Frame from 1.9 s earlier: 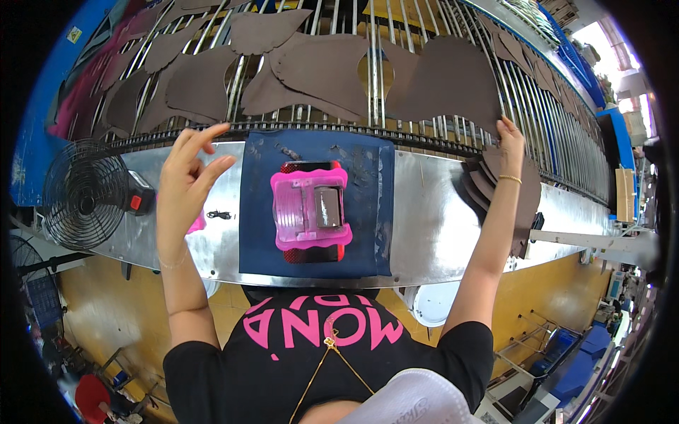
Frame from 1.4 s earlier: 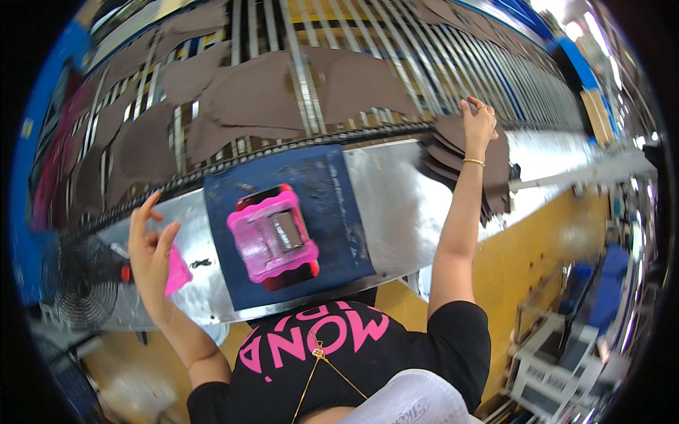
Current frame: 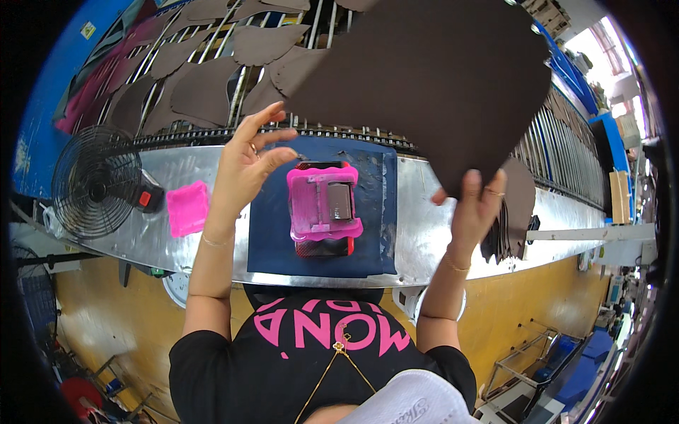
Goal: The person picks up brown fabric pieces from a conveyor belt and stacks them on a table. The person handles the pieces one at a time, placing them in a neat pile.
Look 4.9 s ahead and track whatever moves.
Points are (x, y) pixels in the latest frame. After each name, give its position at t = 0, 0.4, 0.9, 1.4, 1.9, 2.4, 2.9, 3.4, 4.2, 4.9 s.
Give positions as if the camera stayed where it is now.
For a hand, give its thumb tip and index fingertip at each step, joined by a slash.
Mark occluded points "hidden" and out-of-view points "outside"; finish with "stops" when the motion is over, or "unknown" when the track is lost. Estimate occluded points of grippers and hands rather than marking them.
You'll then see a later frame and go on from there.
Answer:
brown scalloped fabric piece: (435, 85) (303, 100) (376, 185) (503, 219) (456, 81) (401, 73) stops
brown scalloped fabric piece: (518, 199) (518, 199) (518, 199) (518, 199) (518, 199) (518, 199) (518, 199) (518, 199) (519, 199) (508, 68)
left hand: (287, 138)/(286, 120) (166, 162)/(162, 149) (280, 197)/(275, 191) (429, 174)/(423, 170) (346, 36)/outside (201, 126)/(188, 100) (248, 127)/(238, 93) (250, 143)/(232, 104) (277, 135)/(269, 89) (381, 87)/(371, 54)
right hand: (474, 171)/(474, 161) (346, 184)/(347, 180) (416, 213)/(414, 208) (520, 255)/(524, 249) (452, 121)/(458, 121) (397, 81)/(392, 84) (510, 218)/(518, 234) (514, 213)/(519, 227) (524, 232)/(528, 235) (544, 158)/(553, 147)

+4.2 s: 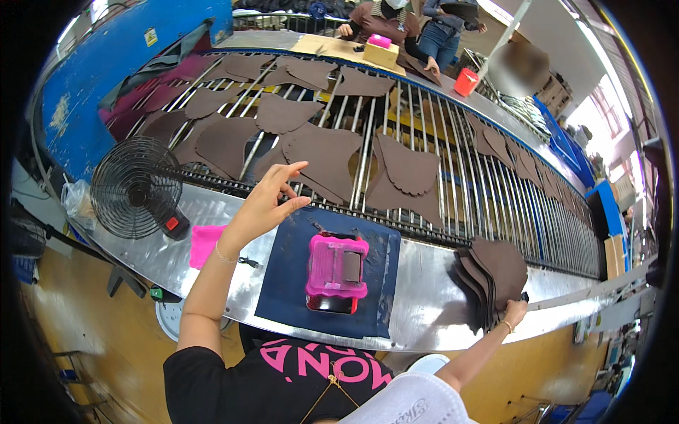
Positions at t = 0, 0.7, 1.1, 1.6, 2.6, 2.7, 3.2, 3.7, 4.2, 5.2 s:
brown scalloped fabric piece: (502, 270) (481, 165) (339, 178) (376, 248) (427, 168) (400, 153) (358, 122) (354, 129) stops
left hand: (307, 203)/(306, 164) (394, 179)/(389, 151) (219, 192)/(217, 184) (288, 243)/(285, 241) (457, 118)/(468, 109) (442, 98)/(445, 91) (254, 189)/(248, 159) (255, 208)/(247, 177) (249, 207)/(243, 177) (247, 205)/(246, 180)
right hand: (511, 303)/(515, 305) (515, 230)/(524, 220) (353, 257)/(355, 248) (401, 279)/(402, 274) (434, 205)/(440, 205) (408, 180)/(412, 180) (361, 144)/(362, 142) (447, 167)/(438, 171) (486, 192)/(476, 213) (478, 181)/(475, 184)

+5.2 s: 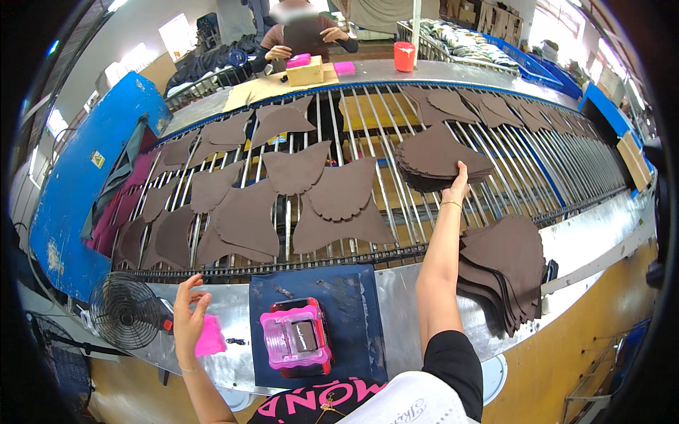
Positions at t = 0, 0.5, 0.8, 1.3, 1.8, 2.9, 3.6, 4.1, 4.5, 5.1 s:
thick stack of brown fabric pieces: (440, 159) (459, 173) (484, 234) (470, 375) (458, 423) (534, 282) (529, 266) (518, 267) stops
left hand: (208, 297)/(199, 276) (259, 370)/(240, 315) (380, 274)/(402, 262) (405, 380)/(423, 331) (374, 394)/(399, 373) (537, 202)/(524, 184) (524, 241)/(505, 215) (397, 289)/(410, 210) (250, 330)/(234, 261) (246, 318)/(232, 267)
right hand: (458, 160)/(458, 163) (494, 178)/(482, 167) (537, 250)/(521, 225) (514, 378)/(510, 352) (562, 364)/(495, 360) (511, 311)/(515, 297) (553, 320)/(549, 320) (552, 288)/(559, 296) stops

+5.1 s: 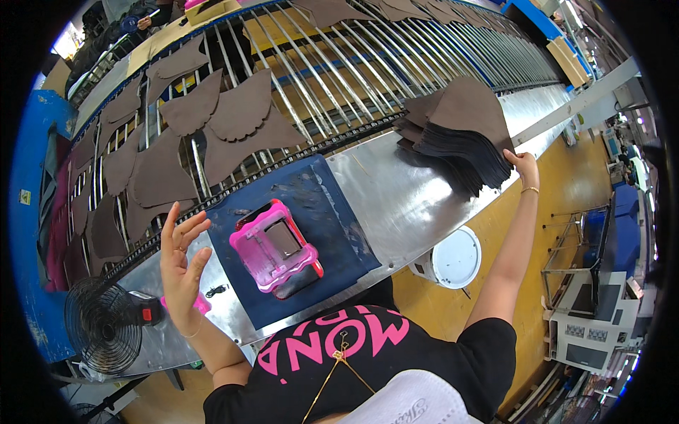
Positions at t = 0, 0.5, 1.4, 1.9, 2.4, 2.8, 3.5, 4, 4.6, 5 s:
brown scalloped fabric piece: (471, 109) (448, 56) (193, 213) (361, 192) (407, 128) (255, 106) (215, 137) stops
brown scalloped fabric piece: hidden (468, 113) (468, 113) (468, 113) (468, 113) (468, 113) (474, 110) (263, 99) (215, 190) (342, 185)
left hand: (212, 250)/(179, 203) (234, 225)/(209, 177) (158, 305)/(154, 299) (269, 247)/(265, 242) (346, 116)/(340, 104) (225, 122)/(224, 119) (222, 135)/(210, 132) (234, 193)/(238, 180) (160, 289)/(158, 285) (248, 250)/(244, 244)
right hand: (505, 151)/(512, 162) (514, 100)/(514, 88) (298, 231)/(295, 226) (407, 200)/(408, 192) (506, 142)/(505, 132) (504, 139)/(513, 139) (514, 130)/(522, 124) (412, 120)/(420, 105) (298, 216)/(296, 211) (386, 195)/(385, 188)

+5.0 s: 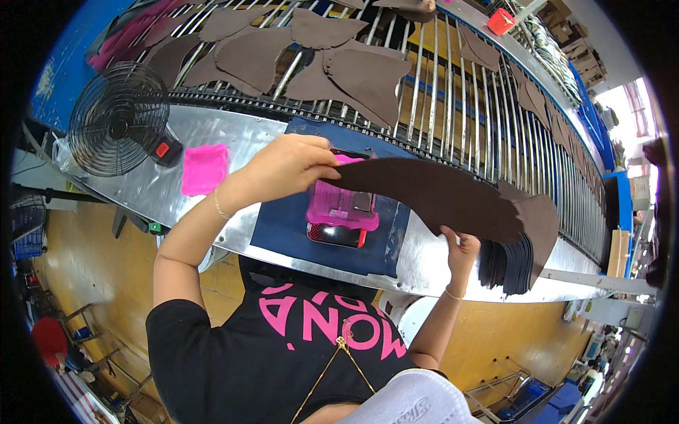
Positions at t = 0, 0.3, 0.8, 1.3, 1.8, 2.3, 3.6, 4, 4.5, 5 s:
brown scalloped fabric piece: (446, 195) (511, 205) (453, 112) (441, 116) stops
brown scalloped fabric piece: (539, 223) (539, 223) (539, 223) (539, 223) (539, 223) (539, 224) (342, 122) (436, 202) (509, 175) (420, 93)
left hand: (331, 175)/(331, 169) (400, 185)/(404, 171) (296, 106)/(301, 91) (285, 109)/(291, 94) (306, 121)/(313, 105) (312, 126)/(318, 112) (225, 138)/(226, 135) (339, 174)/(338, 165) (421, 115)/(425, 79) (256, 95)/(240, 65)
right hand: (444, 230)/(447, 224) (520, 240)/(523, 231) (485, 145)/(487, 140) (529, 196)/(537, 196) (535, 262)/(536, 276) (542, 265)/(543, 272) (385, 192)/(386, 182) (442, 232)/(447, 224) (530, 210)/(530, 209) (441, 113)/(446, 111)

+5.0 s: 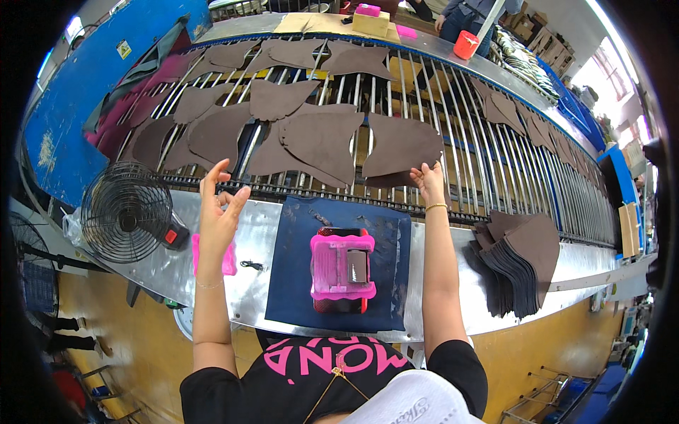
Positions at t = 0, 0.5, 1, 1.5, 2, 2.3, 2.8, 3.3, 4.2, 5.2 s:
brown scalloped fabric piece: (538, 244) (538, 244) (536, 242) (544, 187) (323, 160) (308, 186) (443, 270) (495, 227) (382, 135) (388, 141)
left hand: (247, 189)/(227, 160) (261, 185)/(244, 156) (263, 190)/(244, 157) (347, 201)/(321, 142) (219, 199)/(217, 194) (210, 230)/(208, 227) (344, 262)/(346, 256) (495, 155)/(490, 150) (295, 130)/(284, 85) (281, 197)/(262, 156)
right hand: (424, 160)/(428, 157) (547, 259)/(550, 264) (541, 277)/(546, 288) (560, 251)/(566, 238) (367, 242)/(370, 230) (364, 257)/(370, 253) (454, 287)/(457, 281) (536, 263)/(538, 253) (403, 153)/(403, 161) (540, 277)/(545, 286)

